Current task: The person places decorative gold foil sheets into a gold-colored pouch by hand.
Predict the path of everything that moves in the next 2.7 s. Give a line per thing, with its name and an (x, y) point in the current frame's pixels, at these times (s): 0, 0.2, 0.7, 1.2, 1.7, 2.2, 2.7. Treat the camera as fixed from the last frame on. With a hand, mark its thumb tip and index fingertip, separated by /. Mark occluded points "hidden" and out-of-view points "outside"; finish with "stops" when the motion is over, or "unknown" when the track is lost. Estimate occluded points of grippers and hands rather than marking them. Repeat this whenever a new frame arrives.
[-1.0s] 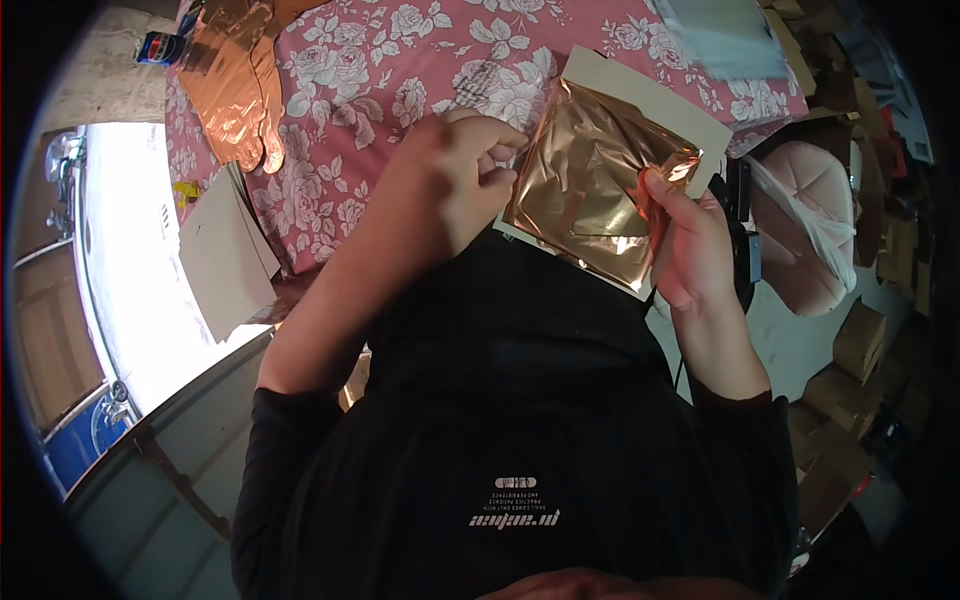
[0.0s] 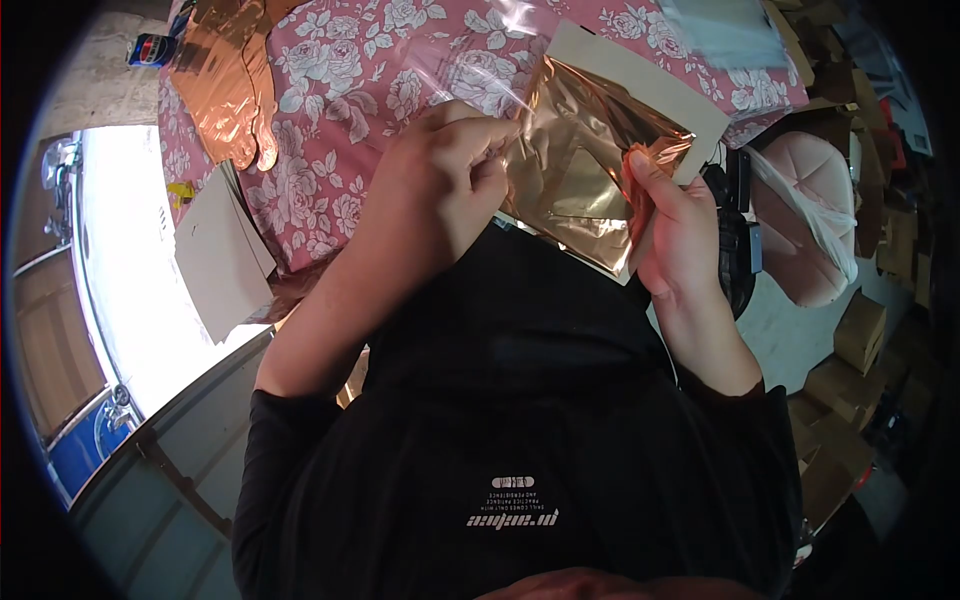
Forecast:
folded gold foil on cardboard backing: (603, 153) (599, 147) (582, 130) (576, 113) (560, 119) (543, 83) (505, 76)
clear plastic bag: (473, 67) (464, 67) (419, 51) (389, 48) (380, 66) (352, 18) (352, 18)
left hand: (488, 159)/(508, 127) (488, 148)/(505, 114) (497, 132)/(501, 89) (512, 136)/(516, 81) (498, 157)/(527, 106) (361, 147)/(377, 109) (431, 131)/(438, 81)
right hand: (638, 159)/(640, 141) (632, 150)/(631, 130) (610, 143)/(612, 123) (602, 126)/(606, 102) (585, 133)/(586, 104) (619, 92)/(609, 74) (568, 102)/(566, 71)

